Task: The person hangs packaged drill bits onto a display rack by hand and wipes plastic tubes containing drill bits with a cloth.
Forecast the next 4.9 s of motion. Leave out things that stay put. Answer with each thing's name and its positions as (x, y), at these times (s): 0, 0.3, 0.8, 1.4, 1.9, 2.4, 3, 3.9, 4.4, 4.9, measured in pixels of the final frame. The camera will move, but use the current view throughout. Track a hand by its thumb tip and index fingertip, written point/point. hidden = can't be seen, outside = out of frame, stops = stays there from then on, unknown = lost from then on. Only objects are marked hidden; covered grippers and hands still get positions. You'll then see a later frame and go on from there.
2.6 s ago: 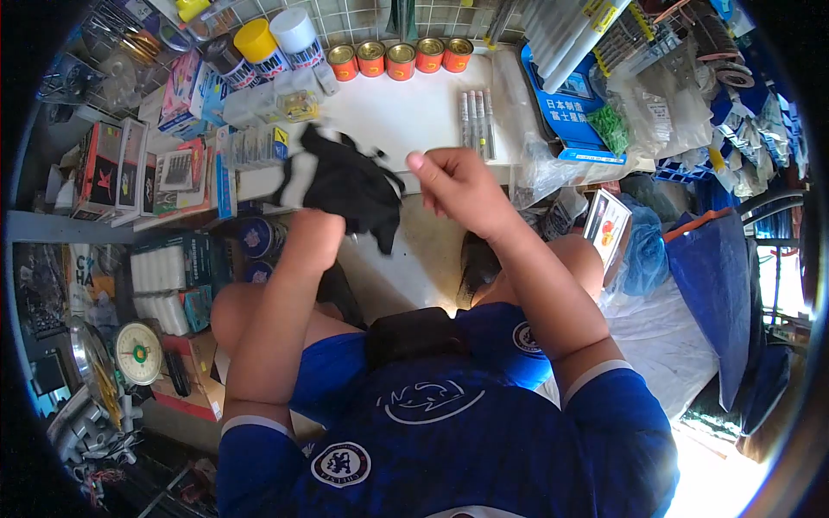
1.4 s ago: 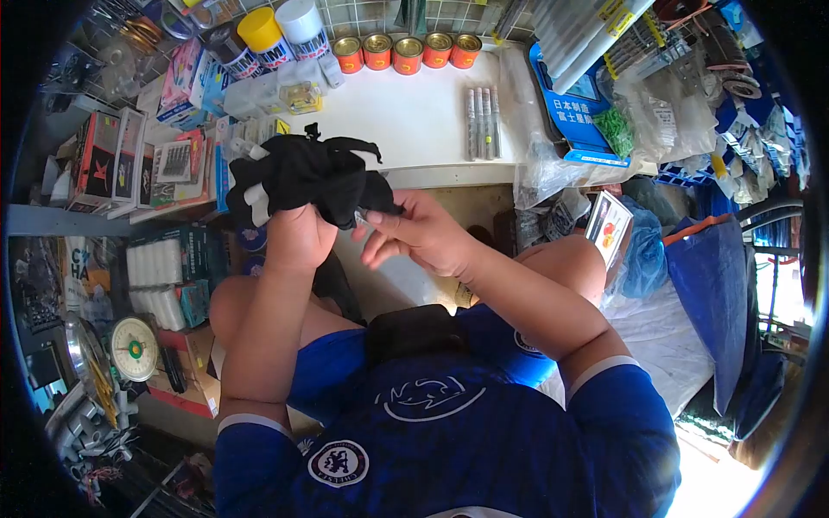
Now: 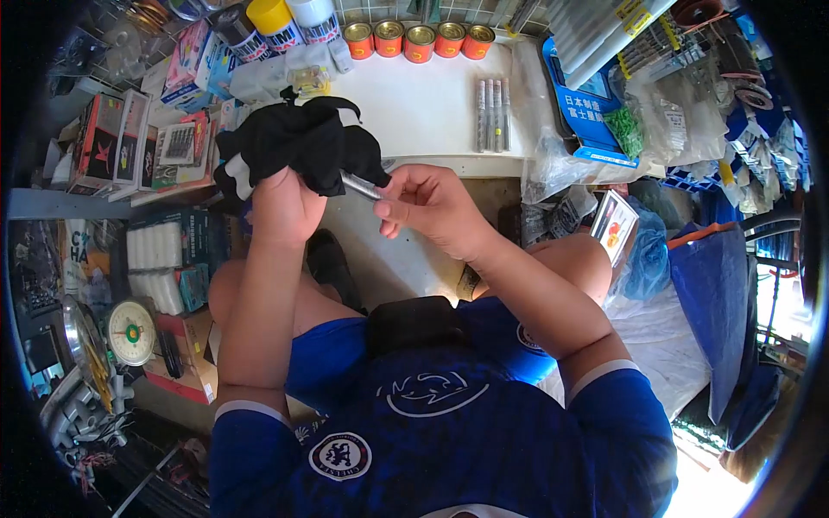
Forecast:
black cloth with white stripe: (301, 145) (293, 151) (302, 148) (292, 154) (232, 136) (293, 137) (301, 150) (309, 134) (321, 131) (414, 204)
clear plastic drill bit tube: (360, 186) (351, 188) (368, 187) (351, 219) (383, 142) (458, 109) (475, 106) (490, 107) stops
clear plastic drill bit tube: hidden hidden hidden hidden hidden hidden hidden hidden (658, 98) (494, 160)
left hand: (276, 134)/(297, 122) (260, 141)/(286, 117) (280, 141)/(298, 120) (257, 139)/(283, 121) (199, 120)/(226, 103) (250, 120)/(272, 97) (257, 129)/(283, 107) (269, 113)/(294, 94) (285, 112)/(322, 92) (422, 199)/(434, 181)
right hand: (390, 186)/(377, 202) (385, 193)/(375, 201) (382, 194)/(377, 201) (389, 212)/(370, 235) (409, 176)/(404, 177) (447, 147)/(452, 124) (482, 134)/(482, 114) (628, 14)/(629, 12) (666, 74)/(667, 95) (527, 147)/(493, 148)

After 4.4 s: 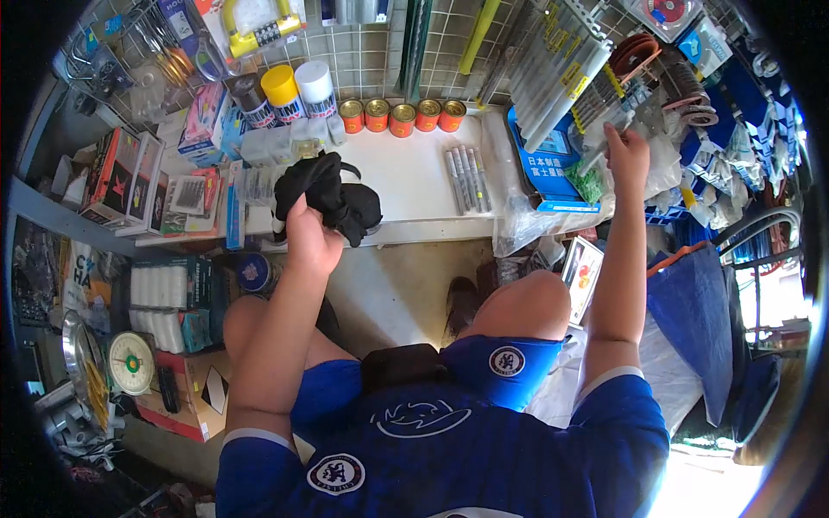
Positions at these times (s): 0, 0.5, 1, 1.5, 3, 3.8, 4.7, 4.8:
black cloth with white stripe: (326, 197) (401, 257) (383, 253) (383, 250) (399, 267) (394, 277) (394, 285) (395, 283)
clear plastic drill bit tube: (604, 146) (459, 218) (440, 227) (429, 217) (429, 229) (417, 237) (422, 245) (419, 244)
left hand: (298, 179)/(327, 164) (407, 252)/(416, 238) (373, 259)/(381, 226) (359, 224)/(388, 215) (411, 259)/(409, 255) (400, 268)/(406, 265) (392, 275)/(408, 265) (398, 278)/(409, 265)
right hand: (608, 123)/(612, 142) (481, 205)/(459, 209) (449, 196)/(441, 185) (435, 205)/(432, 195) (426, 219)/(423, 211) (430, 236)/(419, 220) (435, 225)/(412, 221) (432, 225)/(415, 230)

